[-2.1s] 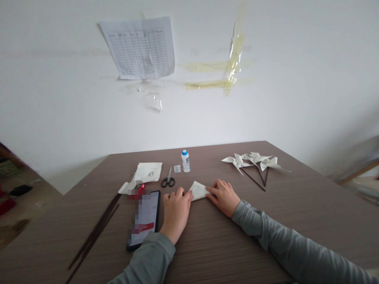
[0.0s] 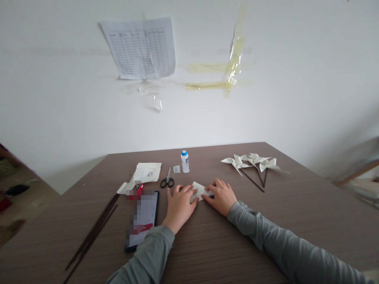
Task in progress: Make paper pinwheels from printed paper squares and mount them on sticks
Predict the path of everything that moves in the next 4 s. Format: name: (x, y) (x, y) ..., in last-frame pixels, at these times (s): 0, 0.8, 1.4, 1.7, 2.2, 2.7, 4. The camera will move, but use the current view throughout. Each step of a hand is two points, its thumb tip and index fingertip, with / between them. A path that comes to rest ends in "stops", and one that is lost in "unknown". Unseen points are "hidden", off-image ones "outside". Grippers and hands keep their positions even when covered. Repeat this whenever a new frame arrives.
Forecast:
right hand: (204, 195)/(205, 191) (208, 195)/(207, 181) (214, 195)/(210, 179) (220, 194)/(212, 177) (225, 192)/(215, 176) (203, 195)/(206, 181) (221, 193)/(207, 183)

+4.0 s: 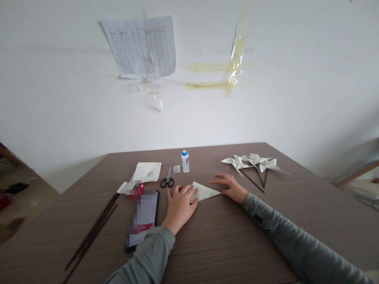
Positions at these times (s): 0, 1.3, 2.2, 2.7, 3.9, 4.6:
left hand: (194, 198)/(199, 191) (193, 200)/(198, 190) (182, 204)/(189, 194) (175, 206)/(184, 188) (182, 197)/(188, 186) (184, 195)/(189, 181)
right hand: (221, 193)/(208, 183) (204, 198)/(200, 187) (203, 198)/(200, 186) (206, 196)/(203, 186) stops

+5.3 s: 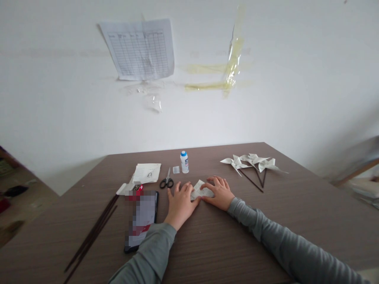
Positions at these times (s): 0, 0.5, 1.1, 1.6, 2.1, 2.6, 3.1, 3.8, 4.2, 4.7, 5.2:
left hand: (196, 198)/(197, 193) (189, 199)/(194, 190) (185, 199)/(192, 190) (185, 200)/(191, 190) (192, 198)/(197, 196) (199, 198)/(198, 195) (190, 199)/(194, 191) (182, 199)/(189, 190) (181, 198)/(187, 189) (183, 195)/(185, 190) (182, 195)/(185, 193)
right hand: (201, 198)/(198, 190) (209, 199)/(204, 187) (217, 198)/(211, 188) (224, 198)/(212, 189) (209, 197)/(204, 186) (205, 198)/(204, 184) (213, 198)/(208, 186) (222, 198)/(214, 187) (220, 195)/(214, 186) (213, 191)/(211, 184) (213, 190)/(210, 184)

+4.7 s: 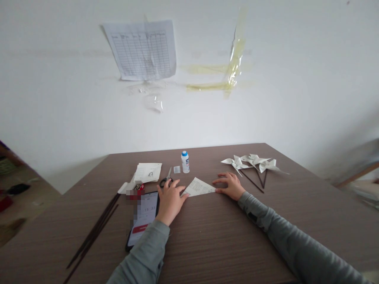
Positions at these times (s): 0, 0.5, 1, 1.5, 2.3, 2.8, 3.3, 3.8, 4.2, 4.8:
printed paper square: (198, 188) (197, 188) (198, 186) (199, 185) (201, 188) (201, 195) stops
left hand: (184, 194)/(186, 189) (183, 194)/(187, 192) (184, 194)/(187, 189) (184, 191)/(188, 187) (186, 192)/(189, 194) (187, 199)/(193, 191) (196, 198)/(200, 188) (199, 200)/(196, 186) (199, 202)/(194, 187) (198, 200)/(200, 189)
right hand: (214, 190)/(212, 184) (214, 189)/(211, 184) (211, 190)/(209, 186) (213, 189)/(212, 187) (210, 187)/(216, 193) (213, 192)/(208, 191) (206, 197)/(195, 190) (207, 198)/(198, 186) (210, 197)/(208, 182) (208, 198)/(195, 189)

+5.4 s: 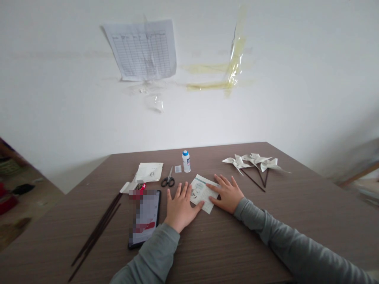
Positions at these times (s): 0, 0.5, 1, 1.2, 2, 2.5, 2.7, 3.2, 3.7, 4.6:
left hand: (198, 201)/(193, 186) (198, 199)/(195, 184) (194, 195)/(197, 188) (193, 195)/(194, 188) (195, 197)/(195, 187) (199, 205)/(197, 189) (201, 210)/(197, 189) (199, 201)/(196, 190) (197, 194)/(197, 191) (191, 193)/(194, 180)
right hand: (210, 197)/(205, 184) (214, 193)/(209, 182) (211, 193)/(205, 189) (210, 196)/(203, 194) (213, 191)/(206, 188) (213, 194)/(206, 190) (212, 199)/(207, 191) (212, 199)/(207, 191) (213, 194)/(208, 192) (213, 185)/(217, 193)

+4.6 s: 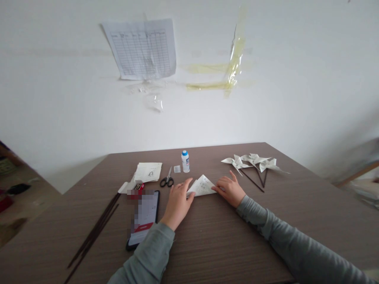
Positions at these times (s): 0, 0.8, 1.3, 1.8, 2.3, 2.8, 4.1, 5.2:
left hand: (190, 193)/(194, 180) (191, 194)/(197, 192) (191, 194)/(196, 193) (190, 194)/(196, 192) (188, 193)/(193, 192) (186, 193)/(191, 196) (194, 192)/(199, 190) (195, 191)/(202, 186)
right hand: (212, 185)/(216, 193) (213, 189)/(209, 188) (213, 189)/(208, 188) stops

